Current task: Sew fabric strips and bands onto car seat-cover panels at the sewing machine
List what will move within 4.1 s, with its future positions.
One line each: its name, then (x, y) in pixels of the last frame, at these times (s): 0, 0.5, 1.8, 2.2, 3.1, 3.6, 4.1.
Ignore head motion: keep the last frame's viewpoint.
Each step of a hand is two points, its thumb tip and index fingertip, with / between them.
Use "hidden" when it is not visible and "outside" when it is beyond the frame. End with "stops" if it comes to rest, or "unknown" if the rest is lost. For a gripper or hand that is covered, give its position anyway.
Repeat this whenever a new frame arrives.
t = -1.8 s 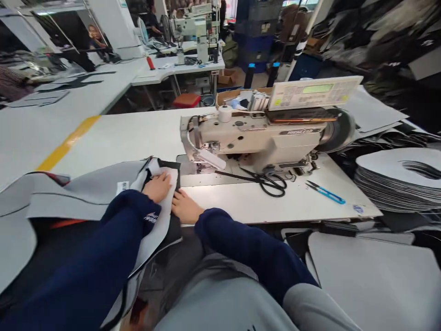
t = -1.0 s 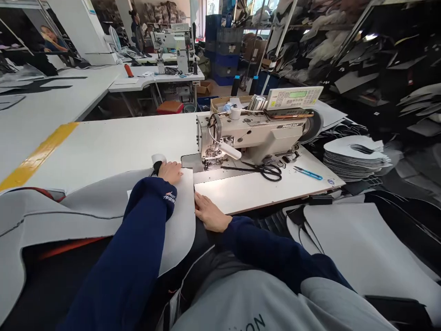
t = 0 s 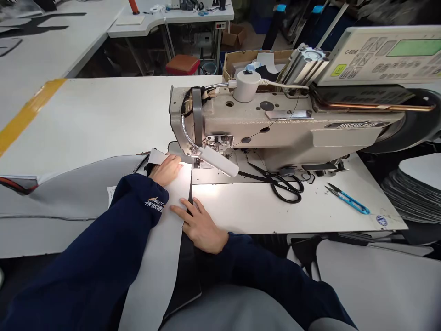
grey and black seat-cover panel: (83, 230) (84, 228) (83, 246) (94, 242) (78, 241) stops
light grey fabric strip: (162, 248) (175, 248) (179, 263) (179, 234) (170, 252) stops
short black band: hidden hidden hidden hidden (187, 197) (195, 202) (199, 192)
left hand: (181, 164)/(179, 167) (185, 161)/(189, 163) (194, 180)/(196, 174) (207, 228)/(211, 208) (198, 193)/(195, 189) (197, 193)/(202, 198) (196, 194)/(194, 200)
right hand: (183, 226)/(184, 229) (195, 219)/(196, 224) (196, 212)/(194, 214) (228, 175)/(228, 173) (194, 254)/(186, 252) (196, 203)/(198, 212) (202, 190)/(204, 194)

